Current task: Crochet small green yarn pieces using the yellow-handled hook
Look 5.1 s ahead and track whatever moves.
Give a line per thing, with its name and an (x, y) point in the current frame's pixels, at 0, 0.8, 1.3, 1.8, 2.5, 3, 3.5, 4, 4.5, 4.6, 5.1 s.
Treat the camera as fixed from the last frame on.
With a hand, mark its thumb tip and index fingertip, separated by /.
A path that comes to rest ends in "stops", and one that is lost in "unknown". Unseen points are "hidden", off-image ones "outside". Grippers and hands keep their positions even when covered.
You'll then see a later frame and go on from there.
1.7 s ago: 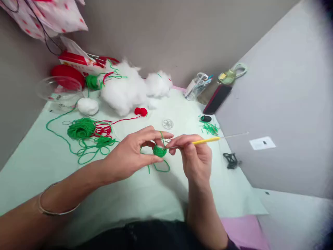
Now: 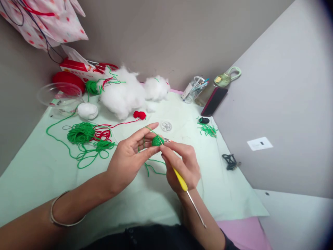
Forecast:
yellow-handled crochet hook: (181, 180) (180, 181) (206, 152) (197, 144) (189, 141) (197, 145) (196, 143) (193, 140) (192, 141) (190, 144) (191, 140)
small green crochet piece: (158, 142) (162, 146) (159, 145) (153, 146) (151, 146) (157, 148) (154, 148) (159, 146) (158, 146) (160, 150) (157, 149)
left hand: (164, 145)/(159, 124) (168, 150)/(165, 130) (163, 149)/(167, 129) (156, 153)/(167, 136) (151, 155)/(166, 139) (161, 153)/(169, 134) (157, 151)/(167, 139) (163, 150)/(167, 132) (159, 149)/(167, 132) (162, 152)/(169, 131) (165, 156)/(168, 134)
right hand: (163, 155)/(158, 149) (166, 155)/(164, 150) (186, 145)/(180, 143) (187, 140)/(180, 142) (182, 136)/(176, 141) (185, 141)/(178, 142) (186, 139)/(180, 141) (186, 135)/(180, 137) (184, 139)/(177, 140) (177, 142)/(171, 142) (183, 138)/(174, 140)

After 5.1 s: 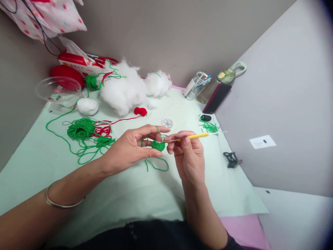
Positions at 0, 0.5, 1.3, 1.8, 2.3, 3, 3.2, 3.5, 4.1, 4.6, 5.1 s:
yellow-handled crochet hook: (194, 137) (194, 155) (205, 155) (199, 143) (193, 142) (199, 138) (193, 158) (196, 166) (193, 145) (206, 142) (193, 139)
left hand: (167, 153)/(170, 131) (166, 150)/(166, 130) (165, 142)/(167, 125) (160, 135)/(170, 129) (165, 150)/(171, 131) (166, 153)/(168, 131) (167, 149)/(167, 130) (166, 139)/(171, 130) (166, 146)/(165, 122) (159, 134)/(167, 129) (169, 156)/(171, 132)
right hand: (185, 135)/(176, 137) (172, 148)/(164, 144) (187, 146)/(180, 141) (187, 138)/(178, 139) (180, 142)/(173, 140) (186, 137)/(177, 140) (171, 148)/(163, 144) (172, 148)/(169, 142) (173, 142)/(168, 138) (194, 136)/(187, 135) (182, 137)/(175, 138)

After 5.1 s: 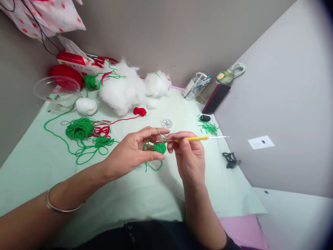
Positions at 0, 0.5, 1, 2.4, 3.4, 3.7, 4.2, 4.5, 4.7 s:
yellow-handled crochet hook: (193, 139) (198, 141) (201, 151) (210, 139) (204, 140) (203, 142) (204, 147) (203, 153) (206, 145)
small green crochet piece: (159, 148) (157, 148) (162, 143) (160, 144) (159, 145) (159, 145) (161, 145) (163, 148) (166, 152)
left hand: (169, 156)/(171, 132) (167, 154)/(169, 134) (165, 138)/(170, 131) (164, 140)/(169, 136) (161, 136)/(170, 139) (161, 137)/(170, 138) (163, 140)/(173, 137) (166, 144)/(174, 138) (170, 151)/(177, 139)
right hand: (182, 137)/(174, 138) (184, 140)/(173, 140) (182, 143)/(176, 139) (201, 133)/(193, 134) (193, 135)/(184, 136) (190, 137)/(183, 137) (186, 139)/(180, 137) (185, 142)/(178, 139) (190, 140)/(182, 139)

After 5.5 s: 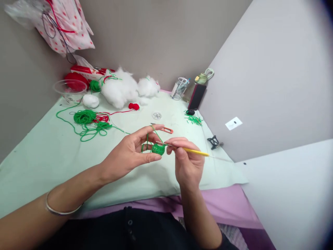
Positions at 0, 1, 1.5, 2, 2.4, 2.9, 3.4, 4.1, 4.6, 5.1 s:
yellow-handled crochet hook: (194, 151) (191, 177) (173, 202) (199, 167) (190, 168) (190, 168) (190, 165) (191, 172) (166, 206) (193, 185)
small green crochet piece: (158, 149) (157, 162) (159, 162) (152, 166) (158, 170) (158, 170) (153, 167) (152, 167) (158, 165) (151, 166)
left hand: (164, 155)/(167, 127) (159, 159)/(160, 143) (161, 162)/(158, 142) (159, 170)/(161, 148) (159, 169)/(165, 153) (160, 169)/(165, 158) (160, 174)/(163, 151) (154, 169)/(162, 156) (157, 163)/(159, 149) (162, 173)/(161, 144)
right hand: (177, 146)/(174, 144) (170, 165)/(164, 161) (162, 170)/(158, 170) (185, 162)/(179, 162) (177, 164)/(170, 163) (174, 162)/(168, 159) (178, 161)/(170, 163) (170, 169)/(160, 170) (158, 175)/(152, 178) (175, 175)/(167, 172)

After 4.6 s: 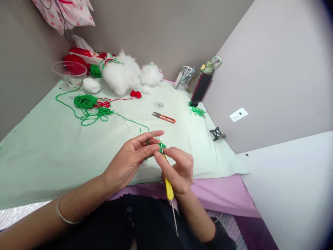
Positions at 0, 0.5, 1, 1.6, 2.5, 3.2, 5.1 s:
yellow-handled crochet hook: (169, 186) (198, 164) (198, 150) (194, 150) (171, 186) (200, 152) hidden
small green crochet piece: (161, 148) (154, 148) (150, 153) (156, 152) (160, 150) (155, 154) (160, 154)
left hand: (161, 144)/(162, 132) (165, 154)/(164, 127) (155, 143)/(166, 140) (165, 157)/(163, 131) (162, 150)/(163, 133) (159, 150)/(166, 135) (163, 148)/(169, 136)
right hand: (160, 159)/(155, 159) (179, 156)/(172, 151) (187, 147)/(179, 148) (178, 147)/(171, 147) (164, 159)/(156, 155) (187, 149)/(180, 149) unknown

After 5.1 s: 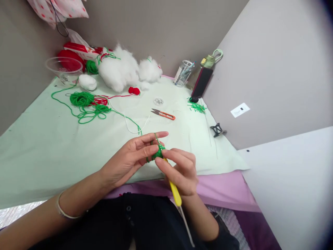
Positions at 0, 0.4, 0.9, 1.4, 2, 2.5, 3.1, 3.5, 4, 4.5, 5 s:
yellow-handled crochet hook: hidden (199, 161) (198, 150) (192, 144) (198, 156) (195, 149) (199, 160) (197, 158) (175, 189) (199, 167) (198, 151)
left hand: (162, 146)/(168, 133) (165, 153)/(164, 126) (160, 144)/(168, 134) (157, 147)/(166, 134) (163, 157)/(170, 134) (167, 158)/(166, 134) (163, 156)/(166, 134) (165, 157)/(166, 135) (168, 155)/(168, 136) (166, 160)/(163, 128) (159, 148)/(167, 137)

